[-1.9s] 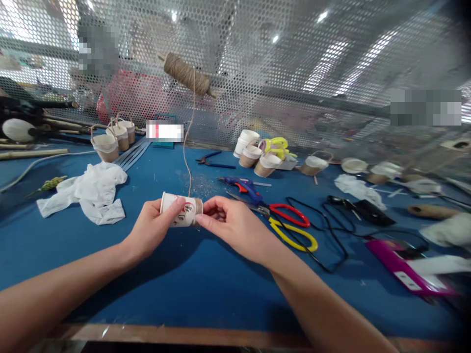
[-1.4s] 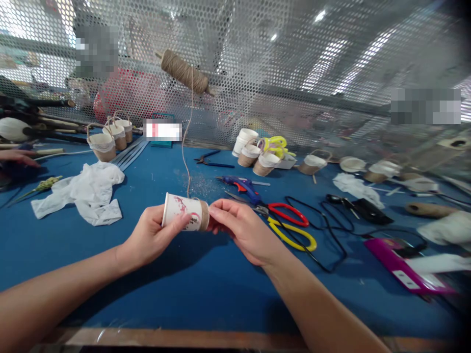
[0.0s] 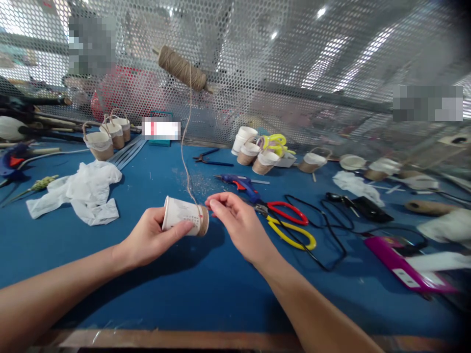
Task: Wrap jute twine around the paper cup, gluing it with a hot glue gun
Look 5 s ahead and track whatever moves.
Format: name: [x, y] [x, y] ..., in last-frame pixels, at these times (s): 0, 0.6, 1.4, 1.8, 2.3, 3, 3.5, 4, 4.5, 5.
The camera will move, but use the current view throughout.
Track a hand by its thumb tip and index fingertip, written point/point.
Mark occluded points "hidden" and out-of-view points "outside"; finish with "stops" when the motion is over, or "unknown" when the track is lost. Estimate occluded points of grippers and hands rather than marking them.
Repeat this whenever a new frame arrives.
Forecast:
white printed paper cup: [185, 217] [189, 238] [181, 218] [178, 213] stops
blue hot glue gun: [243, 184] [243, 184] [242, 183] [248, 178] [237, 212] [235, 215] [235, 216] [235, 219] stops
jute twine strand: [183, 157] [183, 156] [173, 154] [174, 151] stops
left hand: [192, 224]/[197, 223] [200, 233]/[195, 249] [187, 209]/[186, 223] [185, 206]/[186, 221] [182, 202]/[182, 218] stops
right hand: [210, 201]/[207, 205] [187, 210]/[178, 209] [240, 182]/[241, 180] [241, 190]/[242, 193] [225, 224]/[235, 233] [224, 228]/[243, 248] [224, 228]/[228, 236] [224, 231]/[243, 250] [225, 232]/[248, 252] [225, 234]/[239, 250]

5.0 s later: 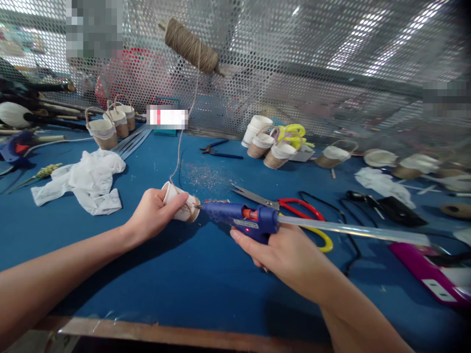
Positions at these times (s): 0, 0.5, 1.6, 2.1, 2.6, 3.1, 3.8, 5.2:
blue hot glue gun: [244, 218] [244, 219] [243, 224] [241, 224] [244, 224] [252, 219] [261, 217] [262, 215]
left hand: [188, 195]/[189, 209] [188, 194]/[190, 207] [189, 193]/[190, 208] [189, 193]/[190, 206] [190, 194]/[191, 207] [187, 198]/[187, 214] [185, 203]/[170, 225] [187, 207]/[174, 226]
right hand: [233, 231]/[248, 250] [233, 230]/[235, 239] [234, 235]/[233, 239] [235, 232]/[232, 239] [237, 230]/[235, 239] [237, 233]/[251, 248] [240, 230]/[255, 246] [241, 229]/[256, 246]

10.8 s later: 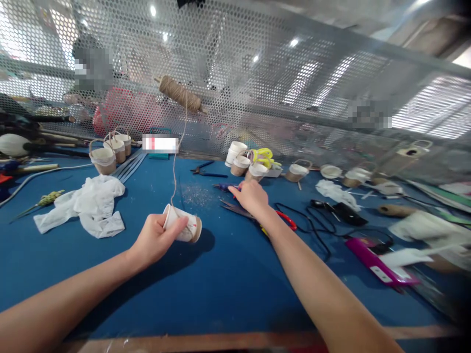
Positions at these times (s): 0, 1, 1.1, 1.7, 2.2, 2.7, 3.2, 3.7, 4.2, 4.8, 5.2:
white printed paper cup: [183, 225] [189, 235] [188, 235] [189, 237] [188, 236] [178, 221] [180, 221] [178, 221] [186, 222] [185, 219] [190, 225]
jute twine strand: [174, 165] [194, 172] [192, 172] [189, 171] [189, 173] [179, 168] [178, 168] [178, 169] [180, 168] [181, 166] [184, 167]
left hand: [187, 219]/[188, 233] [196, 224]/[197, 238] [196, 224]/[197, 239] [193, 233]/[192, 251] [191, 232]/[186, 254] [183, 208]/[188, 219] [184, 212]/[190, 220] [182, 206]/[183, 223] [188, 226]/[191, 234] [196, 219]/[195, 217] [200, 230]/[197, 229]
right hand: [224, 185]/[224, 188] [208, 200]/[205, 205] [208, 200]/[205, 205] [202, 207]/[201, 215] [198, 213]/[196, 223] [196, 223]/[200, 222] [195, 225]/[202, 225] [194, 227]/[201, 224] [204, 211]/[205, 217] [206, 212]/[208, 215] [199, 212]/[195, 212]

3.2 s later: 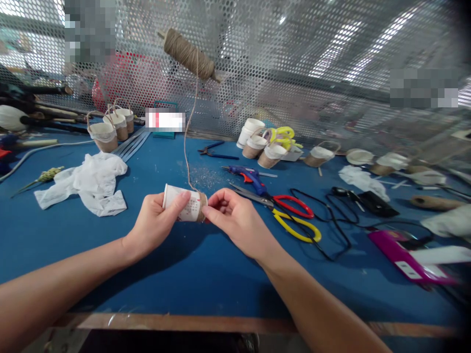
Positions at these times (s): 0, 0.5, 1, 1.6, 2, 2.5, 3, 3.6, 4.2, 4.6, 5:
white printed paper cup: [185, 204] [184, 204] [192, 205] [191, 202] [196, 209] [193, 216] [188, 215] [185, 206] stops
blue hot glue gun: [249, 176] [249, 176] [249, 176] [249, 176] [249, 176] [249, 176] [249, 176] [252, 161] [246, 201] [245, 203] [245, 205]
left hand: [191, 194]/[196, 203] [188, 188]/[189, 205] [194, 209]/[197, 218] [204, 202]/[203, 200] [208, 214]/[204, 213] [204, 220]/[199, 223] [200, 210]/[199, 216] [193, 204]/[195, 210] [193, 200]/[193, 208] stops
right hand: [203, 208]/[210, 208] [201, 210]/[209, 208] [214, 194]/[214, 200] [216, 195]/[218, 198] [208, 195]/[202, 195] [207, 203]/[196, 206] [218, 184]/[211, 184] [248, 175]/[249, 171] [235, 217]/[255, 235] [234, 217]/[261, 242] [234, 220]/[264, 247]

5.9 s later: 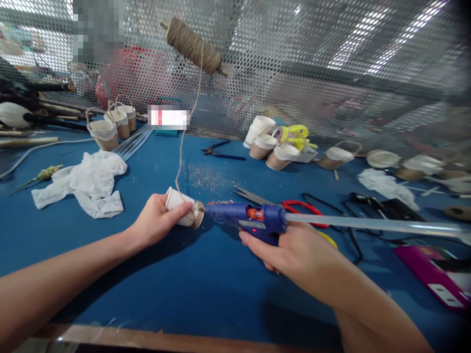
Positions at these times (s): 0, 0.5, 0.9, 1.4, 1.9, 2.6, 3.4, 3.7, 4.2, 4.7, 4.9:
blue hot glue gun: [250, 218] [251, 217] [251, 219] [249, 220] [249, 220] [250, 219] [250, 225] [248, 226] [249, 223] [260, 223] [268, 221]
right hand: [241, 231]/[249, 240] [241, 230]/[249, 243] [240, 231]/[247, 238] [241, 229]/[243, 234] [242, 229]/[241, 235] [242, 229]/[244, 237] [266, 241]/[243, 242] [254, 242]/[246, 247] [246, 232]/[246, 241] [247, 234]/[259, 252] [251, 233]/[268, 255]

